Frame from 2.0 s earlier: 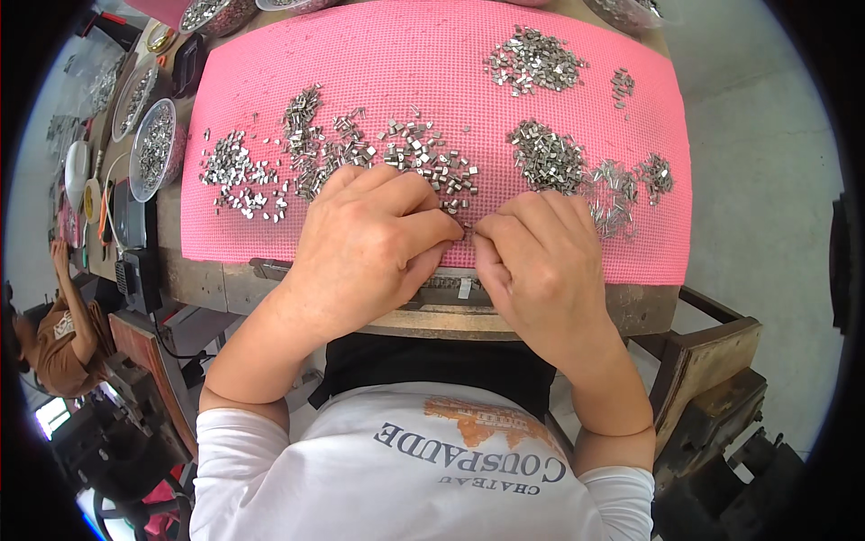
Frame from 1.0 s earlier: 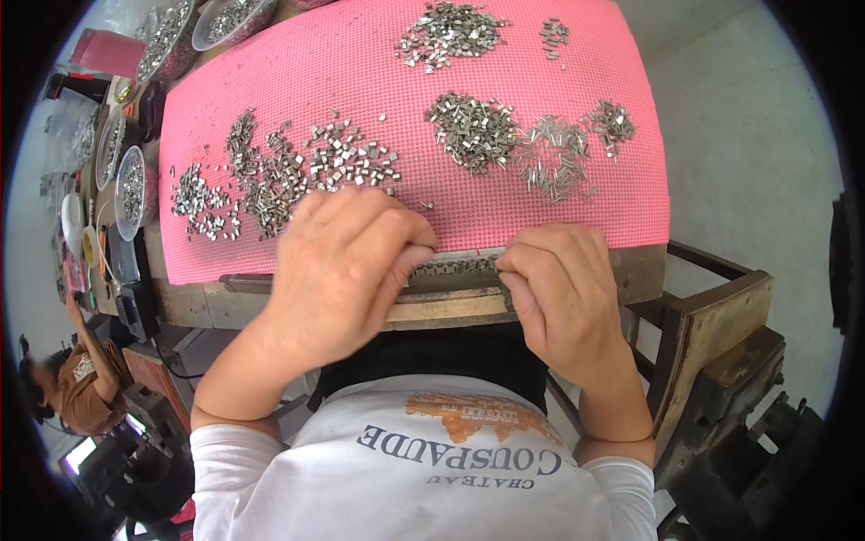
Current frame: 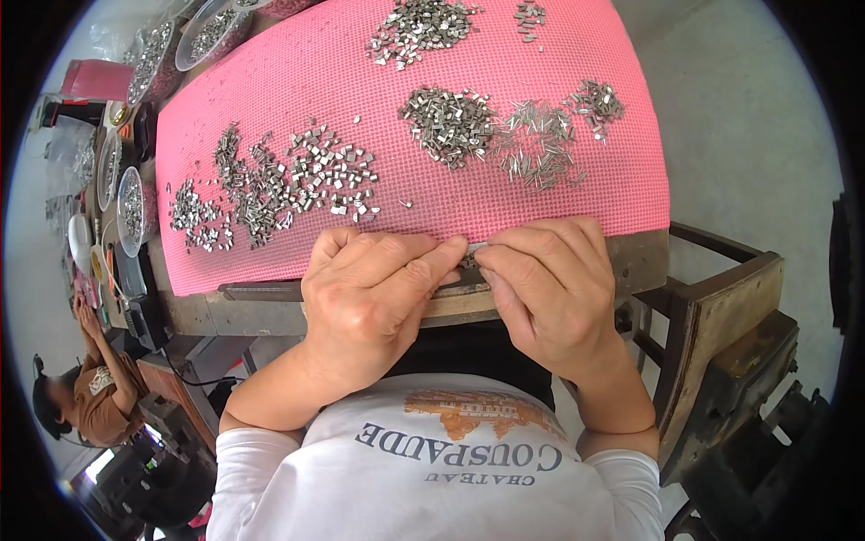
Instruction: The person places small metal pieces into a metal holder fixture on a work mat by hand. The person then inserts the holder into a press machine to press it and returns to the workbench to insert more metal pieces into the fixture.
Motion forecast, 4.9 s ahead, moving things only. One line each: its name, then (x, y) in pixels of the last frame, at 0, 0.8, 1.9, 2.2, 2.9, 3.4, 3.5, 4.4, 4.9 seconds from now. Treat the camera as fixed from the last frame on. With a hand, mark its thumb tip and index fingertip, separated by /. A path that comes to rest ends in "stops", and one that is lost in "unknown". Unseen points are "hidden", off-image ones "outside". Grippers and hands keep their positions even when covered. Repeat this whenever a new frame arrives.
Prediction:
metal holder fixture: (470, 265) (417, 271) (451, 259) (458, 269) (425, 284) (425, 284) (425, 284) (460, 276) (462, 274)
dark metal clamp bar: (268, 291) (310, 275) (451, 267) (458, 280) (427, 293) (427, 293) (427, 293) hidden hidden
left hand: (432, 274)/(455, 244) (275, 292)/(252, 264) (418, 287)/(430, 258) (424, 293)/(440, 267) (395, 214)/(388, 201) (396, 218)/(390, 203) (394, 214)/(390, 203) (436, 292)/(442, 280) (438, 288)/(448, 277)
right hand: (495, 270)/(488, 253) (478, 262)/(468, 253) (493, 312)/(499, 272) (496, 311)/(496, 300) (590, 147)/(593, 136) (617, 194)/(618, 183) (608, 209)/(608, 195) (490, 286)/(483, 276) (490, 296)/(482, 278)

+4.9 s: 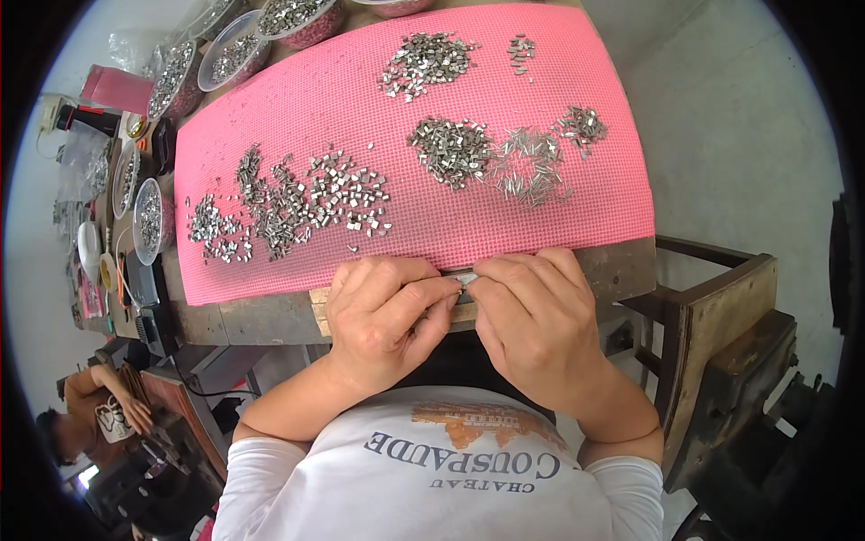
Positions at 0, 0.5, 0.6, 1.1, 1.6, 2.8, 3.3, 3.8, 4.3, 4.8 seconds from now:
metal holder fixture: (462, 285) (468, 283) (466, 285) (453, 291) (470, 279) (432, 286) (442, 287) (442, 287) (442, 287) (432, 294)
dark metal clamp bar: hidden hidden hidden hidden (459, 295) hidden hidden (412, 305) (412, 305) (405, 308)
left hand: (440, 298)/(449, 285) (443, 298)/(455, 285) (441, 297)/(454, 285) (446, 300)/(451, 277) (419, 319)/(420, 310) (310, 263)/(300, 251) (319, 273)/(311, 258) (312, 276)/(303, 268) (311, 280)/(293, 274) (301, 288)/(296, 281)
right hand: (488, 303)/(480, 284) (488, 306)/(480, 290) (489, 307)/(481, 291) (485, 310)/(489, 306) (505, 310)/(494, 284) (405, 286)/(363, 269) (372, 269)/(359, 260) (402, 257)/(391, 247) (448, 305)/(438, 293) (443, 302)/(430, 294)

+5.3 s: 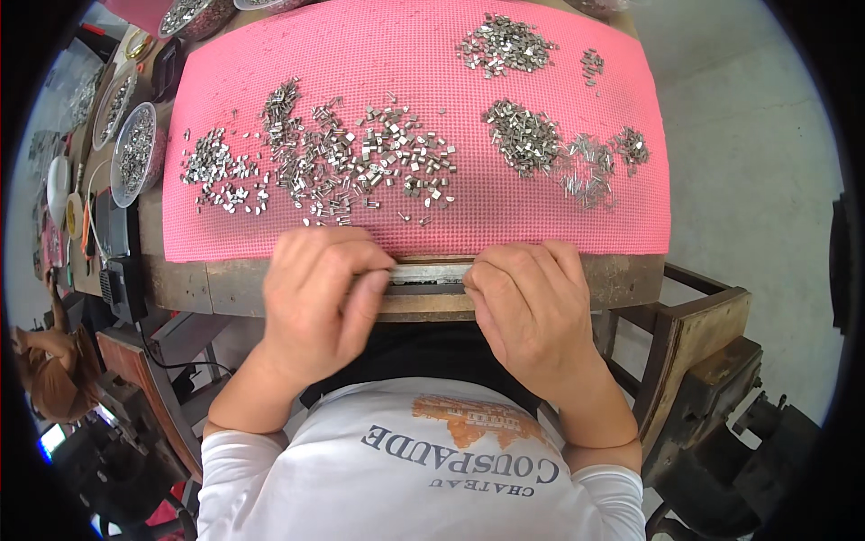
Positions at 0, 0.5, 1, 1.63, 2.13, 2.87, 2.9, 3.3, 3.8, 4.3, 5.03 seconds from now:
metal holder fixture: (439, 279) (450, 274) (459, 273) (468, 273) (448, 276) (448, 276) (448, 276) (448, 276) (459, 275) (476, 274) (492, 274)
dark metal clamp bar: (435, 289) hidden hidden hidden (445, 287) (445, 287) (445, 287) (445, 287) (458, 286) (471, 286) (490, 285)
right hand: (478, 292)/(477, 275) (468, 287)/(467, 270) (485, 292)/(479, 262) (490, 278)/(483, 251) (484, 256)/(485, 236) (488, 237)/(484, 228) (497, 247)/(492, 236) (499, 287)/(502, 279) (499, 290)/(496, 275) (494, 289)/(494, 276) (518, 288)/(521, 251)

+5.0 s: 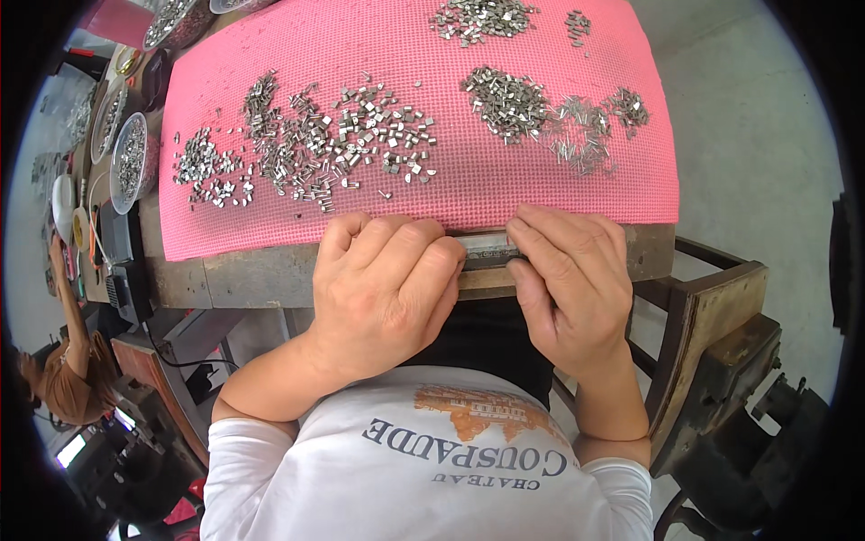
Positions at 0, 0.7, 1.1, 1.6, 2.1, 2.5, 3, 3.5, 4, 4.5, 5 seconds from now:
metal holder fixture: (484, 250) (485, 249) (471, 250) (396, 257) (396, 257) (396, 257) (485, 249) (484, 250) (496, 247) (455, 255) (455, 255)
dark metal clamp bar: (484, 262) (479, 262) (476, 261) (403, 267) (403, 267) (403, 267) (437, 265) (467, 262) (498, 259) (454, 267) (454, 267)
left hand: (445, 263)/(450, 251) (446, 270)/(460, 253) (420, 258)/(428, 234) (336, 214)/(336, 200) (333, 225)/(332, 217) (398, 244)/(400, 235) (460, 257)/(464, 247) (460, 258)/(465, 247) (453, 257)/(464, 249) (317, 216)/(325, 193) (312, 206)/(312, 194)
right hand: (516, 265)/(514, 224) (517, 260)/(513, 233) (517, 252)/(512, 229) (421, 223)/(397, 207) (385, 183)/(379, 174) (512, 263)/(513, 252) (500, 262)/(503, 250) (506, 264)/(505, 243) (541, 247)/(546, 230) (565, 248)/(569, 232) (575, 201)/(580, 185)

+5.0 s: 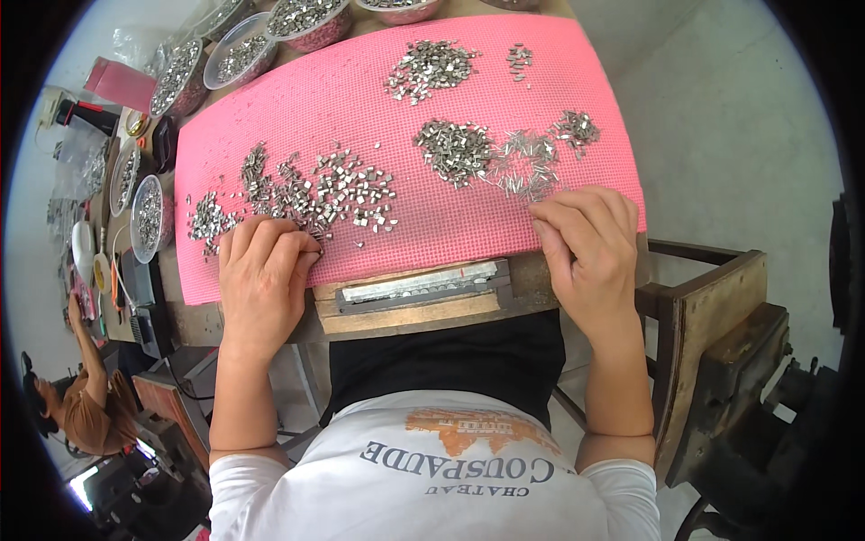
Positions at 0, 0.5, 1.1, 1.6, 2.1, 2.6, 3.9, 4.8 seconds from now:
metal holder fixture: (422, 288) (422, 288) (422, 288) (422, 288) (442, 284) (466, 280) (459, 282) (458, 281)
dark metal clamp bar: (423, 299) (423, 299) (423, 299) (423, 299) (443, 295) (470, 289) hidden hidden
left hand: (307, 254)/(306, 244) (304, 256)/(301, 249) (322, 278)/(314, 270) (323, 272)/(319, 267) (385, 286)/(384, 279) (441, 291)/(441, 281) (448, 286)/(453, 269) (449, 285)/(455, 261)
right hand: (539, 225)/(539, 209) (534, 226)/(531, 209) (528, 215)/(537, 209) (535, 209)/(542, 209) (545, 220)/(539, 206) (532, 214)/(530, 206) (485, 284)/(486, 272) (493, 290)/(486, 266)

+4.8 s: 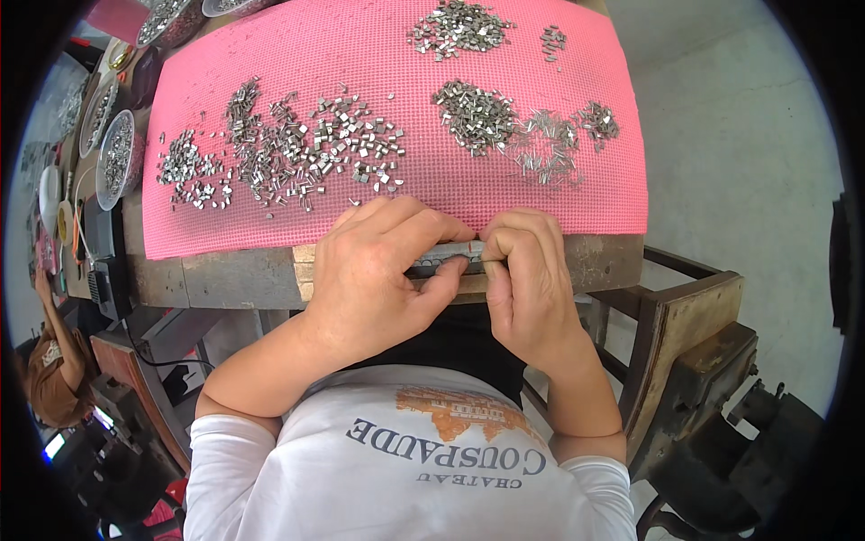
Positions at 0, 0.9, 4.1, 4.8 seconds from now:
metal holder fixture: (453, 258) (454, 258) (702, 352) (713, 371)
left hand: (442, 261)/(453, 236) (428, 284)/(455, 236) (687, 379)/(729, 340) (700, 393)/(741, 354)

